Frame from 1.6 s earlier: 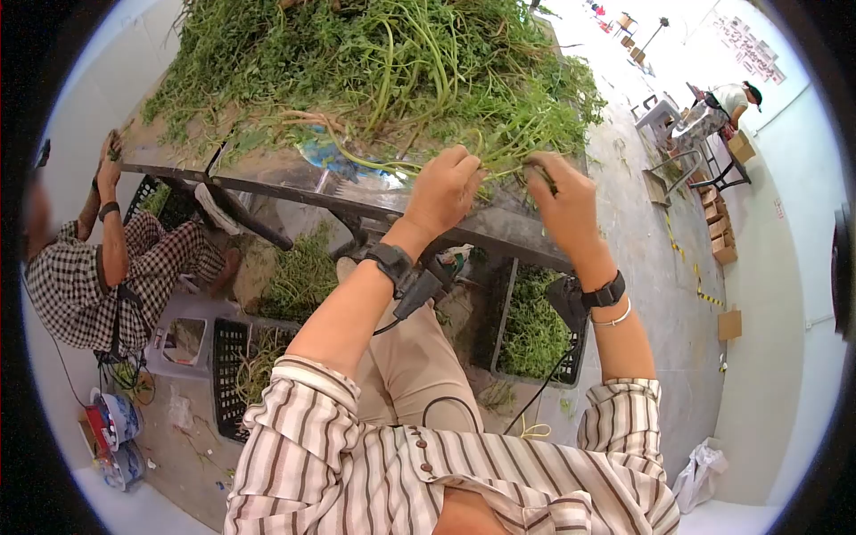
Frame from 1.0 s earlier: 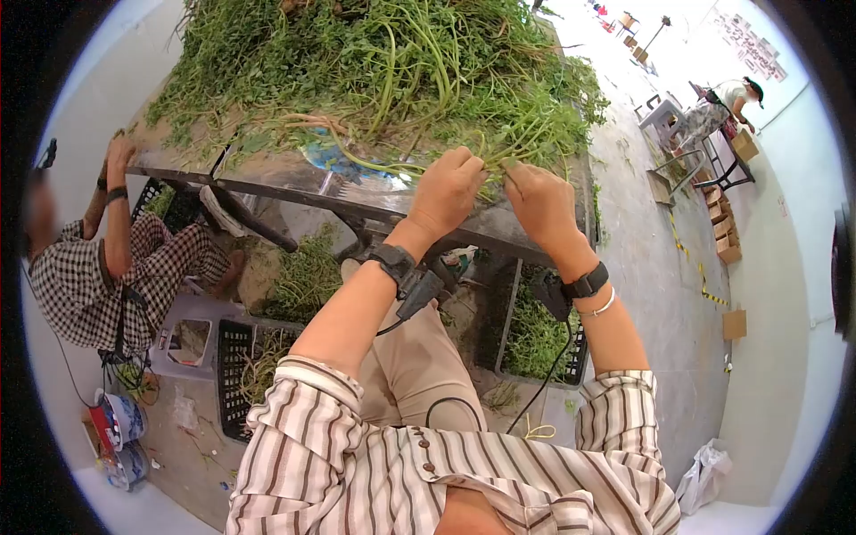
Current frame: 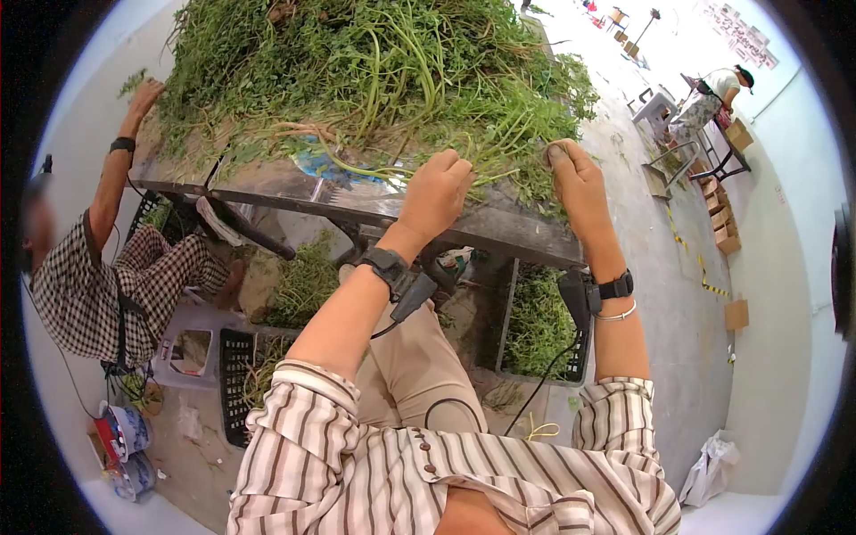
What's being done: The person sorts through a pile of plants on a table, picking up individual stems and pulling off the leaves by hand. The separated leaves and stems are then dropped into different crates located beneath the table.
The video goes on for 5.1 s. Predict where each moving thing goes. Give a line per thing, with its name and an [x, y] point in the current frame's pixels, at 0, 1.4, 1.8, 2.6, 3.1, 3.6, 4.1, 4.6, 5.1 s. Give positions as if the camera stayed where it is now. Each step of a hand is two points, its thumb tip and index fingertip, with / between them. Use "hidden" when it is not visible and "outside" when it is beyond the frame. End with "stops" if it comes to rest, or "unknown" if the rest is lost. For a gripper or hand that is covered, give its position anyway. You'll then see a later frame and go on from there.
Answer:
left hand: [473, 177]/[462, 176] [473, 177]/[463, 175] [472, 178]/[463, 175] [471, 176]/[463, 173] [473, 176]/[463, 174] [472, 175]/[464, 172] [472, 176]/[474, 154] [470, 181]/[473, 165] [469, 180]/[472, 167]
right hand: [549, 155]/[542, 156] [513, 131]/[507, 108] [530, 148]/[533, 146] [624, 249]/[618, 249] [609, 237]/[604, 229] [512, 131]/[500, 130] [509, 149]/[498, 141] [513, 166]/[499, 165] [559, 158]/[564, 137]

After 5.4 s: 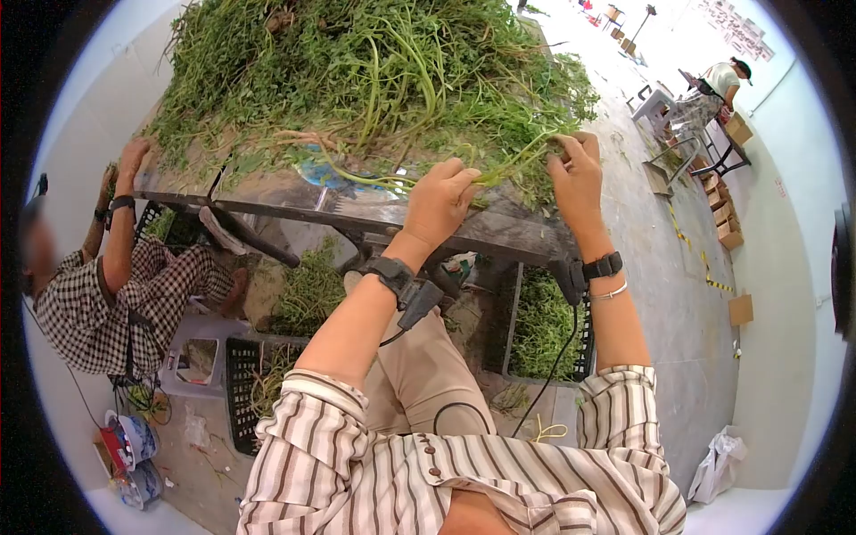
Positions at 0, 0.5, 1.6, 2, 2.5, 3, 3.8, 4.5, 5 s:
right hand: [555, 158]/[555, 138] [571, 162]/[572, 150] [593, 159]/[588, 159] [590, 152]/[582, 152] [588, 165]/[590, 163] [599, 173]/[601, 172] [599, 165]/[594, 162] [559, 144]/[554, 125] [550, 154]/[549, 139]

